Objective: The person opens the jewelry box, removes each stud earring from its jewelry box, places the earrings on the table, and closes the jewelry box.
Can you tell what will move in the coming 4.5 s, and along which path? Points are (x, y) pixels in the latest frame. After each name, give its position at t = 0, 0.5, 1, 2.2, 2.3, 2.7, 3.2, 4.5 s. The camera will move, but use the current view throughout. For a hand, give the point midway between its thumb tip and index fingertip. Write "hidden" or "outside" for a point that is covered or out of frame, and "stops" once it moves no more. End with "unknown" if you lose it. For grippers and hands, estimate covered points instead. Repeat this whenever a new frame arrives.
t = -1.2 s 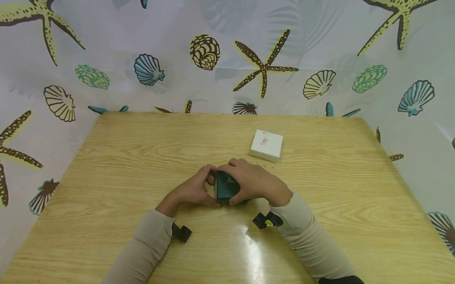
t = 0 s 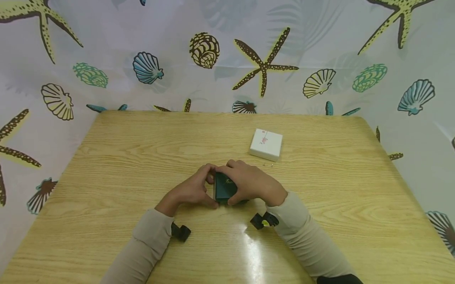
dark green jewelry box lid with gold lettering: (226, 185) (226, 186) (225, 186) (231, 187) (232, 187) (231, 178) (228, 160) (230, 139)
dark green jewelry box base: (223, 202) (223, 203) (222, 203) (231, 205) (231, 205) (231, 196) (228, 176) (230, 153)
left hand: (222, 185) (222, 185) (222, 185) (222, 185) (223, 185) (222, 178) (221, 161) (223, 141)
right hand: (223, 184) (223, 185) (222, 185) (238, 186) (238, 186) (237, 178) (233, 161) (236, 141)

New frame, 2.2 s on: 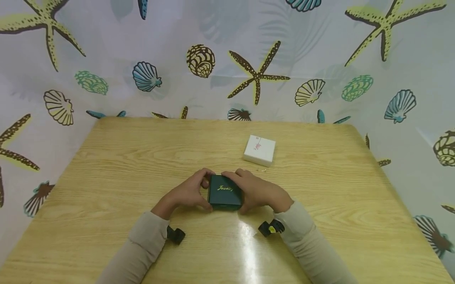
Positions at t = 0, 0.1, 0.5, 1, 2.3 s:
dark green jewelry box lid with gold lettering: (225, 190) (226, 190) (225, 182) (222, 164) (225, 145)
dark green jewelry box base: (225, 208) (225, 208) (225, 200) (222, 180) (225, 158)
left hand: (217, 189) (217, 189) (217, 182) (216, 166) (218, 146)
right hand: (232, 189) (232, 189) (231, 182) (228, 165) (231, 147)

